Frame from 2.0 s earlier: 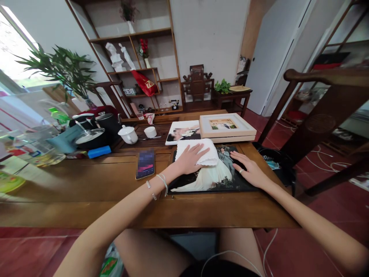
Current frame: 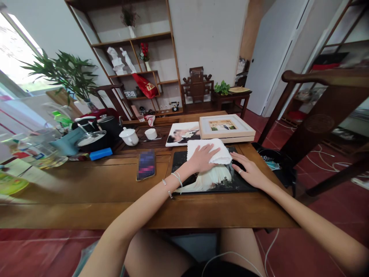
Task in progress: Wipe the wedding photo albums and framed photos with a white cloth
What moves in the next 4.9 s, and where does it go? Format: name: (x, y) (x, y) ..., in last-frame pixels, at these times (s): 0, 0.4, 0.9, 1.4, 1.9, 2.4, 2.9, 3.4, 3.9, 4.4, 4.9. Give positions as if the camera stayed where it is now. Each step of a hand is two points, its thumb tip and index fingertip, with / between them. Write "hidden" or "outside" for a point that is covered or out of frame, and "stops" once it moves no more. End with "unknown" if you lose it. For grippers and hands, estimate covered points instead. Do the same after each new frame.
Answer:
white cloth: (209, 152) (215, 174) (229, 197) (210, 157) (218, 184) (215, 155) (222, 149) (214, 154) (223, 198) (210, 161) (222, 187)
left hand: (215, 164)/(220, 149) (222, 194)/(229, 171) (244, 219)/(241, 186) (220, 171)/(220, 153) (230, 203)/(234, 182) (225, 162)/(223, 151) (232, 154)/(229, 146) (219, 165)/(227, 151) (234, 222)/(239, 189) (220, 179)/(223, 159) (236, 204)/(233, 175)

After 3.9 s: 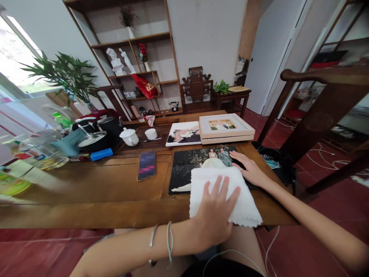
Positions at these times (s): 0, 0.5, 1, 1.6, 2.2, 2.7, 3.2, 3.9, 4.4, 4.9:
white cloth: (223, 196) (210, 160) (222, 185) (210, 158) (207, 151) (210, 166) (210, 174) (202, 159) (206, 191) (199, 154)
left hand: (234, 219)/(239, 187) (220, 178)/(222, 158) (236, 202)/(233, 173) (214, 171)/(223, 154) (210, 161)/(218, 147) (213, 181)/(225, 162) (213, 191)/(225, 170) (205, 171)/(215, 155) (207, 213)/(223, 185) (201, 164)/(210, 150)

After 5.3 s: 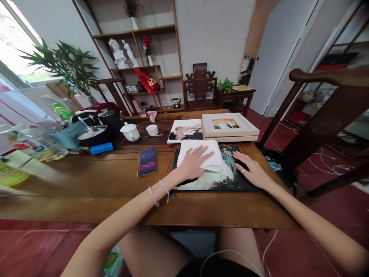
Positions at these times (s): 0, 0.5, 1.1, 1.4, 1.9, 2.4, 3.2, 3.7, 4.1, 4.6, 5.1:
white cloth: (200, 155) (199, 193) (193, 151) (192, 155) (194, 193) (188, 159) (182, 179) (165, 199) (142, 193) stops
left hand: (202, 168)/(213, 153) (194, 214)/(217, 188) (196, 161)/(205, 148) (193, 167)/(206, 152) (190, 218)/(211, 187) (189, 172)/(201, 155) (178, 197)/(197, 174) (157, 224)/(183, 191) (140, 212)/(161, 187) (141, 207)/(162, 183) (192, 222)/(193, 212)
right hand: (235, 164)/(229, 155) (235, 164)/(230, 156) (235, 164)/(230, 156) (235, 164)/(230, 156) (235, 164)/(229, 156) (235, 164)/(230, 156) (235, 164)/(230, 156) (225, 182)/(221, 160) (210, 192)/(202, 174) (217, 187)/(201, 179) (223, 187)/(206, 185)

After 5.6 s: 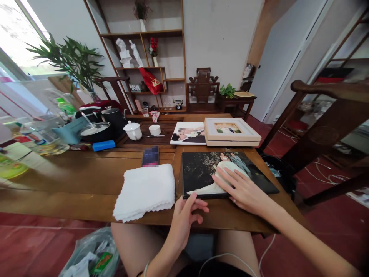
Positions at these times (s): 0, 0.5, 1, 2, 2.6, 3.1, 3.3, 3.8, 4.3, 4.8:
white cloth: (146, 191) (146, 191) (146, 191) (146, 191) (146, 191) (146, 191) (146, 191) (146, 191) (147, 188) (184, 165)
dark wedding photo plaque with white back: (227, 173) (241, 149) (232, 166) (225, 174) (219, 172) stops
left hand: (199, 192)/(200, 201) (216, 199)/(208, 184) (202, 184)/(196, 176) (206, 184)/(189, 168) (208, 197)/(188, 164) (209, 184)/(193, 170) (208, 184)/(192, 170) (190, 203)/(197, 185) (143, 205)/(155, 180) (182, 176)/(194, 159)
right hand: (233, 189)/(214, 178) (251, 179)/(251, 164) (246, 181)/(250, 168) (264, 188)/(265, 179) (247, 193)/(256, 183) (243, 166)/(243, 160) (236, 165)/(234, 159) (236, 167)/(232, 158) (235, 170)/(231, 162) (235, 170)/(231, 161)

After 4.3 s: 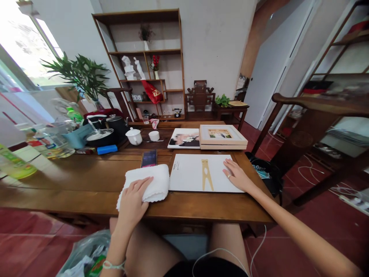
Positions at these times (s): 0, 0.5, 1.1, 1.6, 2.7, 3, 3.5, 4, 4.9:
white cloth: (145, 185) (178, 165) (180, 178) (186, 159) (190, 155) (189, 169) (187, 177) (199, 155) (216, 191)
left hand: (141, 199)/(152, 178) (177, 175)/(187, 160) (179, 193)/(193, 175) (189, 170)/(197, 156) (195, 163)/(199, 152) (192, 183)/(200, 166) (188, 191)/(199, 173) (207, 162)/(207, 154) (223, 211)/(229, 187)

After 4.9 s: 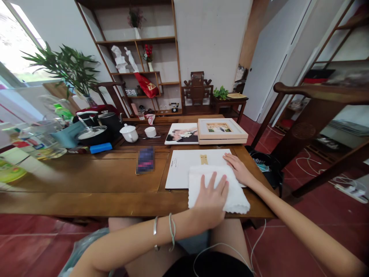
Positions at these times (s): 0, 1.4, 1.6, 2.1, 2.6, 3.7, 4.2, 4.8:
white cloth: (217, 189) (221, 149) (212, 151) (216, 192) (205, 154) (205, 153) (179, 160) (183, 158)
left hand: (225, 209)/(230, 183) (230, 152)/(230, 149) (216, 156)/(222, 151) (224, 206)/(231, 184) (209, 164)/(215, 150) (211, 162)/(213, 149) (180, 172)/(190, 156) (185, 168)/(196, 153)

